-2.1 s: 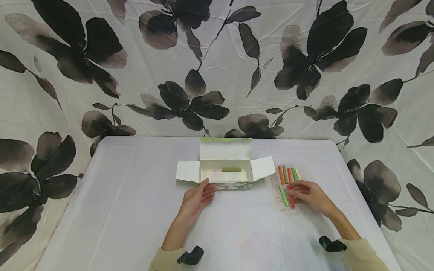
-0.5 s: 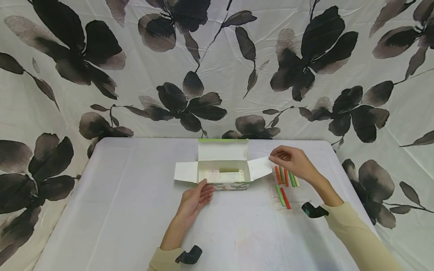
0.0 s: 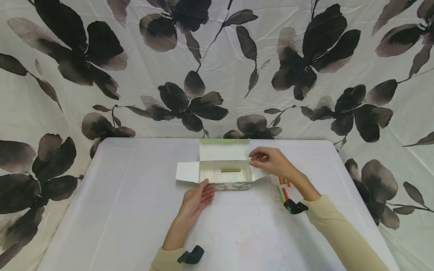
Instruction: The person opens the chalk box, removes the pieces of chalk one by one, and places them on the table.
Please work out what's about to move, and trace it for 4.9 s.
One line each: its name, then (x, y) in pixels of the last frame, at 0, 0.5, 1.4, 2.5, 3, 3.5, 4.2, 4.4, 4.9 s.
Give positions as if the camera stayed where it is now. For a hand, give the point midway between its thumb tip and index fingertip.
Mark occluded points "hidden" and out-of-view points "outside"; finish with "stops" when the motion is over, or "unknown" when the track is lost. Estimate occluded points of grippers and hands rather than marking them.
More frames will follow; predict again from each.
lime green chalk stick: hidden hidden hidden (233, 170) (252, 165) (273, 165) (294, 182) (296, 189) (295, 199)
right hand: (243, 160) (227, 171) (223, 181) (229, 172) (247, 168) (267, 167) (288, 184) (289, 190) (288, 200)

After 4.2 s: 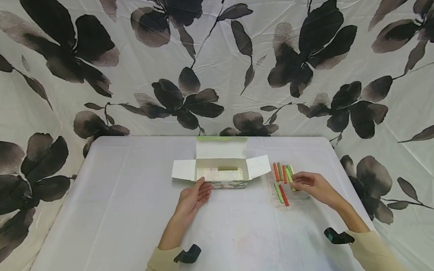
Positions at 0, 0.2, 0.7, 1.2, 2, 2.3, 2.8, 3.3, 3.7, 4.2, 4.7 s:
lime green chalk stick: (290, 180) (292, 186) (291, 197) stops
right hand: (284, 181) (285, 187) (284, 197) (283, 189) (271, 159) (257, 154) (236, 159) (223, 168) (217, 175) (216, 178) (216, 181)

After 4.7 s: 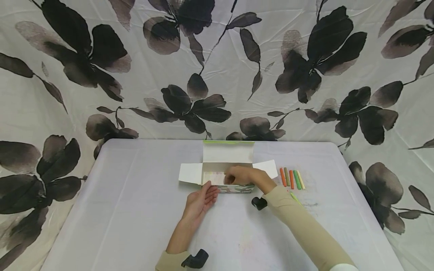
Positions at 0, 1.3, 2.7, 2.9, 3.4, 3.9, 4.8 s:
orange chalk stick: hidden (248, 168) (299, 185) (301, 191) (304, 201) stops
right hand: (222, 185) (240, 168) (289, 181) (292, 187) (294, 196) (293, 195) (282, 165)

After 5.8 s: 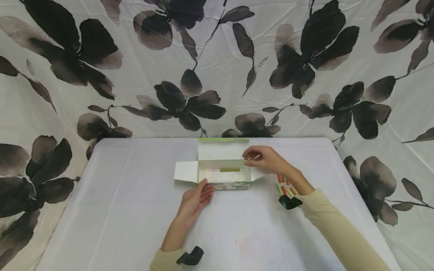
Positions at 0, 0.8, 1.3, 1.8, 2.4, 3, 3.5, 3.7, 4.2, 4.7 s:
olive green chalk stick: (230, 169) (230, 169) (230, 169) (230, 169) (230, 169) (229, 171) (229, 172) (228, 172) (228, 170) (242, 161)
right hand: (238, 161) (219, 175) (218, 180) (217, 183) (220, 174) (226, 173) (223, 172) (221, 173) (221, 171) (235, 161)

